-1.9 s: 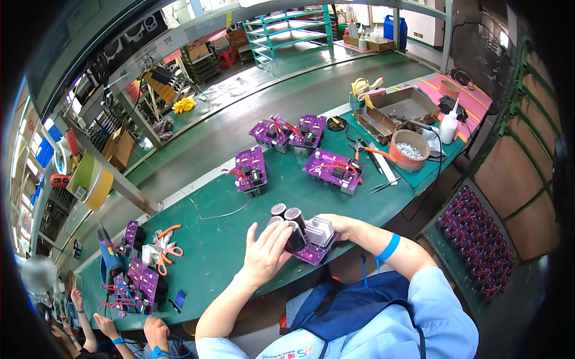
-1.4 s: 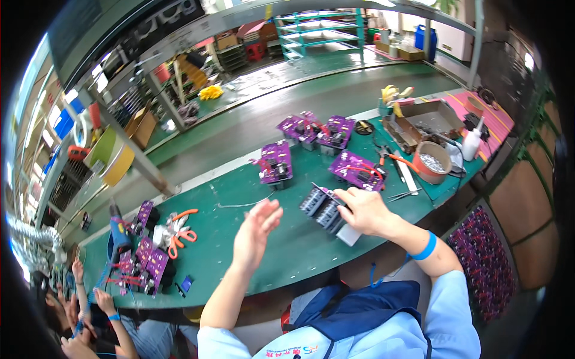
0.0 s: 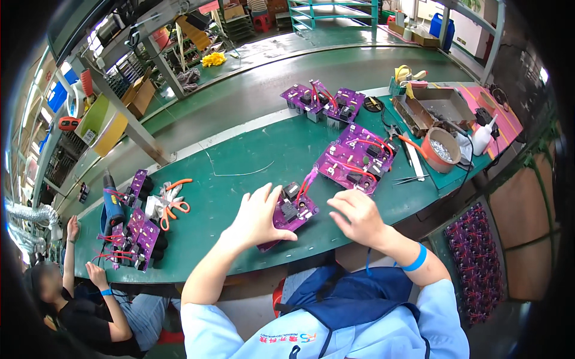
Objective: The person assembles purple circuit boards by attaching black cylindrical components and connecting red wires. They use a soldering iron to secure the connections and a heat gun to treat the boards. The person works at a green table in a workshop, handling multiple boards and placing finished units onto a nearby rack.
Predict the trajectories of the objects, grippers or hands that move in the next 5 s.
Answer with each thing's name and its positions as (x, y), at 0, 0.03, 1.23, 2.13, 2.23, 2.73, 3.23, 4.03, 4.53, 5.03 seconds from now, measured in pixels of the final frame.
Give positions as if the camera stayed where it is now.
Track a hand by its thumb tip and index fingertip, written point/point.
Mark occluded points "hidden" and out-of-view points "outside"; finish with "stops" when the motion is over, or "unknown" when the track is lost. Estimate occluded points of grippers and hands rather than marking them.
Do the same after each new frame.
purple circuit board with red wires: (286, 214) (286, 214) (267, 242) (267, 241) (268, 241) (268, 234) (270, 222) (271, 219) (287, 202) (282, 197)
metal tweezers: (411, 180) (411, 180) (318, 252) (301, 245) (301, 245) (313, 231) (411, 177) stops
left hand: (294, 235)/(280, 187) (294, 238)/(276, 189) (279, 261)/(277, 227) (280, 259)/(278, 225) (280, 259)/(277, 225) (282, 254)/(277, 217) (286, 246)/(272, 201) (270, 243)/(261, 205) (273, 215)/(279, 183) (311, 207)/(308, 197)
right hand: (335, 213)/(334, 199) (332, 218)/(332, 207) (337, 256)/(329, 247) (316, 250)/(310, 242) (317, 250)/(311, 242) (328, 236)/(328, 229) (416, 179)/(419, 175) (311, 218)/(306, 208) (466, 133)/(458, 132) (463, 119)/(457, 119)

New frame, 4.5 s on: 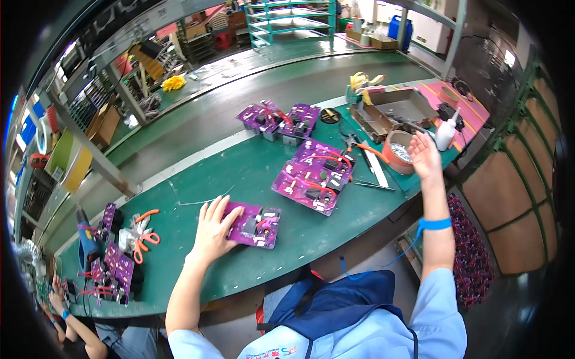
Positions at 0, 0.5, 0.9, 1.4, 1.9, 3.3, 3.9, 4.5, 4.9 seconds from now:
soldering iron: (417, 128) (417, 128) (412, 134) (325, 267) (296, 278) (291, 283) (302, 277) (447, 145) (411, 125)
left hand: (239, 239)/(240, 208) (272, 229)/(268, 220) (245, 243)/(243, 239) (225, 229)/(236, 233) (228, 230)/(238, 232) (231, 236)/(240, 237) (230, 234)/(238, 234) (238, 255)/(243, 213) (258, 254)/(241, 221)
right hand: (427, 132)/(418, 132) (424, 118)/(418, 119) (429, 136)/(418, 130) (315, 268)/(317, 262) (282, 272)/(291, 269) (282, 276)/(292, 274) (289, 273)/(294, 266) (435, 131)/(434, 132) (429, 120)/(415, 124)

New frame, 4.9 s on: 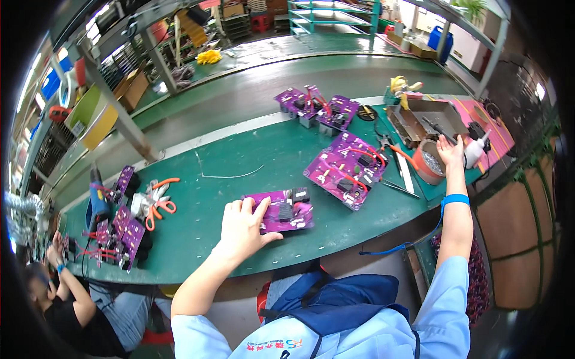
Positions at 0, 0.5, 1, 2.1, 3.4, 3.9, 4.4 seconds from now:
purple circuit board with red wires: (279, 211) (280, 212) (283, 225) (279, 222) (282, 243) (284, 222) (301, 222)
left hand: (278, 239)/(266, 202) (270, 243)/(258, 205) (271, 251)/(265, 216) (261, 255)/(249, 210) (256, 221)/(262, 213) (265, 191)/(274, 199) (137, 238)/(126, 235)
right hand: (459, 135)/(446, 136) (455, 137)/(446, 136) (359, 229)/(356, 224) (306, 235)/(329, 193) (291, 221)/(284, 232) (299, 207)/(282, 221) (320, 224)/(318, 204)

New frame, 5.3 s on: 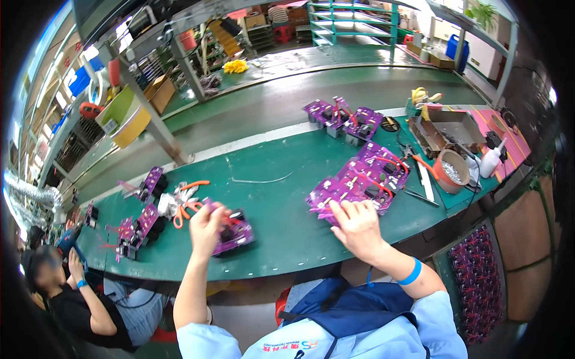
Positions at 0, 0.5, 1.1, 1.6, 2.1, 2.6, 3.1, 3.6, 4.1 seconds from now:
purple circuit board with red wires: (226, 230) (251, 221) (256, 235) (258, 243) (260, 247) (251, 238) (253, 236) (248, 234) (251, 241)
left hand: (221, 208)/(225, 209) (254, 242)/(236, 205) (264, 256)/(255, 220) (269, 264)/(260, 231) (271, 265)/(262, 237) (257, 259)/(239, 226) (253, 261)/(244, 225) (252, 252)/(246, 227) (258, 265)/(246, 229)
right hand: (337, 230)/(336, 202) (309, 266)/(303, 255) (290, 239)/(290, 234) (288, 241)/(290, 237) (297, 245)/(293, 240) (285, 251)/(283, 243) (280, 248)/(280, 243) (282, 244)/(283, 243) (283, 247)/(282, 247)

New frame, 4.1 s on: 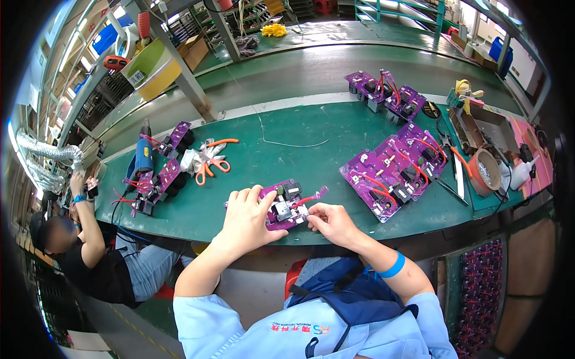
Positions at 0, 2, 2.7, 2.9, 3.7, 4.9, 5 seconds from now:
purple circuit board with red wires: (277, 206) (304, 204) (291, 195) (292, 195) (296, 193) stops
soldering iron: (500, 157) (500, 157) (500, 157) (509, 140) (373, 235) (314, 245) (319, 246)
left hand: (281, 232)/(274, 192) (295, 224)/(301, 189) (294, 237)/(292, 188) (300, 235)/(293, 188) (295, 219)/(287, 183) unknown
right hand: (309, 217)/(308, 216) (471, 166)/(466, 161) (508, 152)/(502, 148) (518, 151)/(512, 149) (366, 229)/(368, 219) (349, 234)/(347, 225) (351, 236)/(349, 227)

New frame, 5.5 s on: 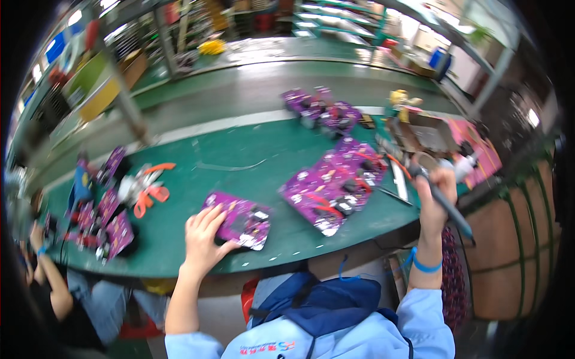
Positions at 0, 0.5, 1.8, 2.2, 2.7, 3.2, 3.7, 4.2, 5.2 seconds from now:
purple circuit board with red wires: (236, 220) (242, 216) (240, 221) (248, 244) (251, 247) (254, 230) (251, 230) (245, 233) (245, 234)
soldering iron: (438, 196) (437, 153) (439, 157) stops
left hand: (237, 245)/(224, 215) (235, 246)/(229, 223) (233, 251)/(209, 203) (228, 264)/(218, 217) (219, 212)/(231, 210) (226, 195)/(240, 213) (227, 193)/(236, 224) (220, 197)/(235, 212) (233, 257)/(214, 234)
right hand: (417, 179)/(429, 180) (454, 151)/(442, 150) (251, 227)/(236, 200) (250, 239)/(247, 219) (253, 224)/(250, 236) (262, 216)/(249, 227) (256, 218)/(243, 229) (252, 222)/(243, 231) (246, 262)/(240, 247)

